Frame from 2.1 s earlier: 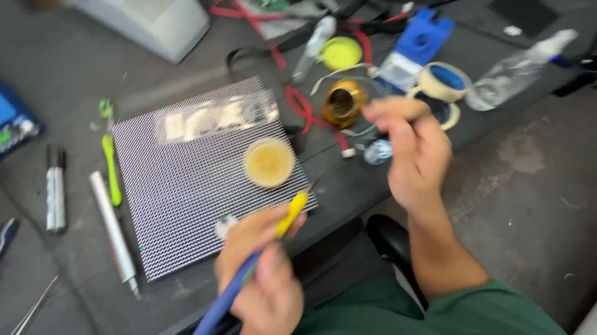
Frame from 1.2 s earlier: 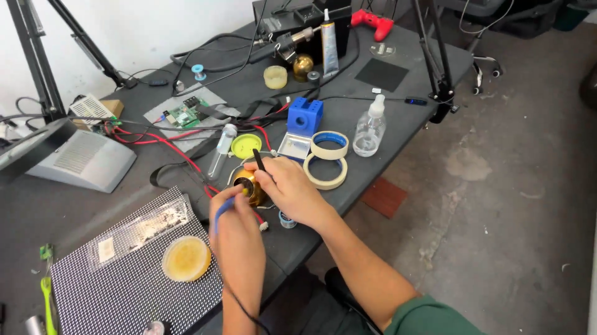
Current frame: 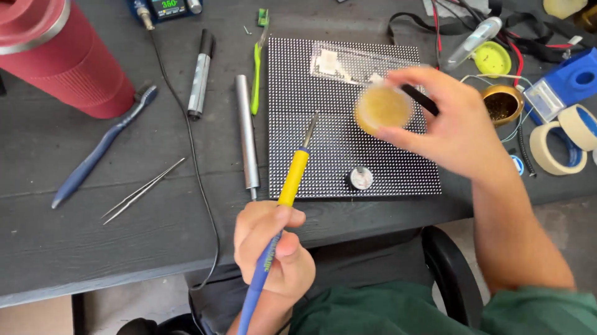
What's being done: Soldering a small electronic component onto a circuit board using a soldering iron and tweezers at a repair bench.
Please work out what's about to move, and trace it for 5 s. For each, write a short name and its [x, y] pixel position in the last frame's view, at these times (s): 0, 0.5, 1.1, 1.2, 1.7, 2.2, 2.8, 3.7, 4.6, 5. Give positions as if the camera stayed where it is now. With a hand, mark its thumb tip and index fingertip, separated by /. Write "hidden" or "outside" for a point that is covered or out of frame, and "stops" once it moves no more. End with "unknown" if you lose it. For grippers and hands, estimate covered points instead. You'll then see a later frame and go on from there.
yellow and blue soldering iron: [291, 184] [283, 181] [295, 172] [296, 174] [294, 183] [278, 209] [293, 180] [295, 180] [297, 178] [300, 178]
black tweezers: [420, 99] [351, 81] hidden hidden hidden [400, 128] [450, 140] [434, 158] [409, 148] [415, 146]
clear round tub of yellow flux: [383, 110] [313, 92] stops
small black jar with silver and red label: [360, 179] [360, 179] [370, 147] [371, 148] [373, 157] [370, 153] [369, 152] [369, 152] [369, 152] [364, 155]
left hand: [287, 244]/[285, 217] [279, 239]/[277, 217] [293, 231]/[284, 211] [294, 231]/[285, 212] [289, 221]/[289, 204] [261, 222]/[303, 209] [278, 215]/[287, 205] [278, 229]/[278, 214] [276, 237]/[279, 213] [279, 236]/[280, 211]
right hand: [378, 133]/[388, 81] [325, 125]/[330, 71] [378, 155]/[371, 130] [377, 154]/[370, 128] [381, 153]/[374, 133] [397, 131]/[379, 128] [440, 152]/[431, 141] [422, 166]/[415, 159] [388, 157]/[388, 162] [394, 152]/[391, 157]

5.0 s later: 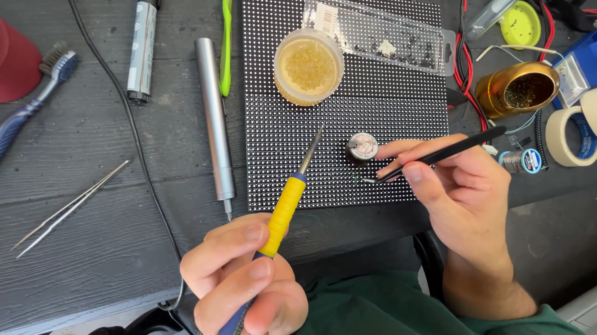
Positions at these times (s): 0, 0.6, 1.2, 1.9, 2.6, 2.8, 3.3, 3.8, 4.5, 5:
yellow and blue soldering iron: [283, 217] [297, 239] [304, 245] [331, 254] [339, 270] [340, 278] [331, 264] [333, 278] [350, 284] [346, 246]
black tweezers: [438, 155] [441, 150] [427, 130] [411, 143] [408, 149] [406, 149] [410, 152] [411, 155] [411, 158] [413, 159]
left hand: [250, 324]/[252, 270] [269, 282]/[290, 263] [313, 270]/[314, 262] [338, 257]/[344, 268] [330, 286]/[348, 275] [324, 288]/[342, 286] [277, 274]/[288, 272] [257, 280]/[263, 285] [325, 293]/[345, 294] [349, 241]/[349, 263]
right hand: [409, 162]/[404, 166] [412, 158]/[395, 157] [397, 148]/[381, 140] [383, 165]/[374, 148] [379, 169]/[371, 153] [378, 169]/[371, 150] [379, 168]/[372, 153] [379, 170]/[371, 157] [380, 170]/[371, 162] [379, 171]/[370, 165]

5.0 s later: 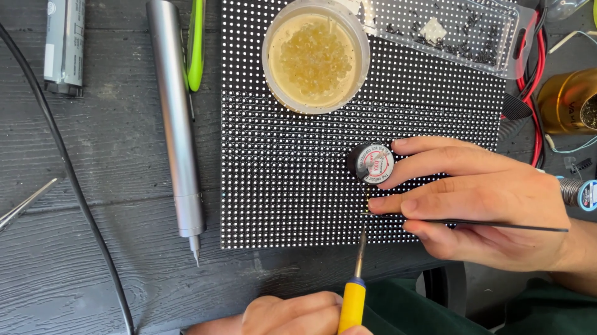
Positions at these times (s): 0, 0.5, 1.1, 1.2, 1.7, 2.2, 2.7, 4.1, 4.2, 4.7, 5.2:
left hand: [356, 308]/[354, 330] [354, 333]/[365, 318] [357, 327]/[369, 317] [357, 326]/[369, 316] [359, 319]/[367, 317] [357, 321]/[372, 317] [361, 311]/[378, 314] [356, 328]/[370, 320] [356, 327]/[369, 319] [358, 323]/[372, 321] [360, 323]/[369, 321]

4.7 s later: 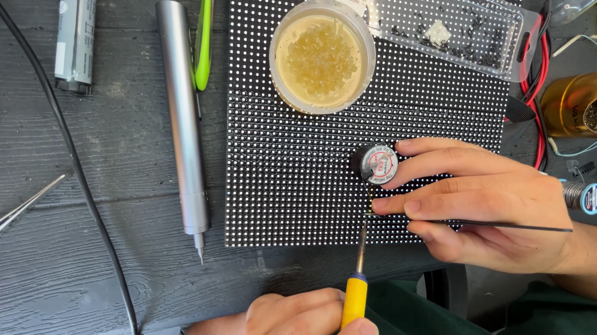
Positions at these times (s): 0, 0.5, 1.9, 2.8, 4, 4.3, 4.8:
left hand: [358, 322]/[372, 319] [360, 321]/[369, 320] [359, 318]/[370, 322] [363, 310]/[374, 316] [362, 315]/[373, 303] [360, 311]/[369, 307] [361, 309]/[368, 312]

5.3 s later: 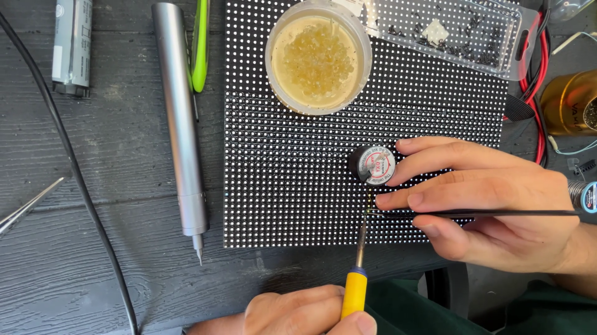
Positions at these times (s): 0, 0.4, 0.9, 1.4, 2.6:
right hand: [424, 223]/[410, 202] [421, 223]/[406, 208] [415, 220]/[394, 208] [415, 222]/[399, 210] [418, 226]/[400, 213]

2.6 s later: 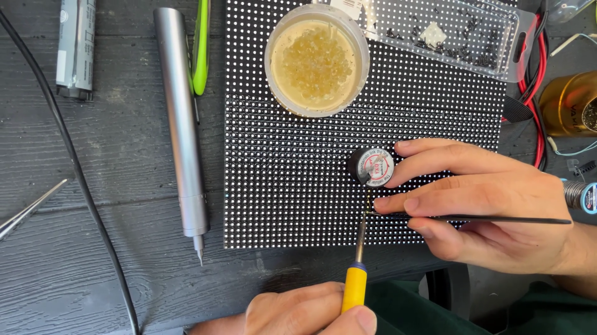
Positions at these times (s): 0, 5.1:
yellow and blue soldering iron: [354, 292] [303, 227]
blue spool of solder wire: [582, 196] outside
left hand: [356, 309]/[366, 307] [294, 251]/[305, 243]
right hand: [417, 225]/[399, 212] outside/[584, 329]

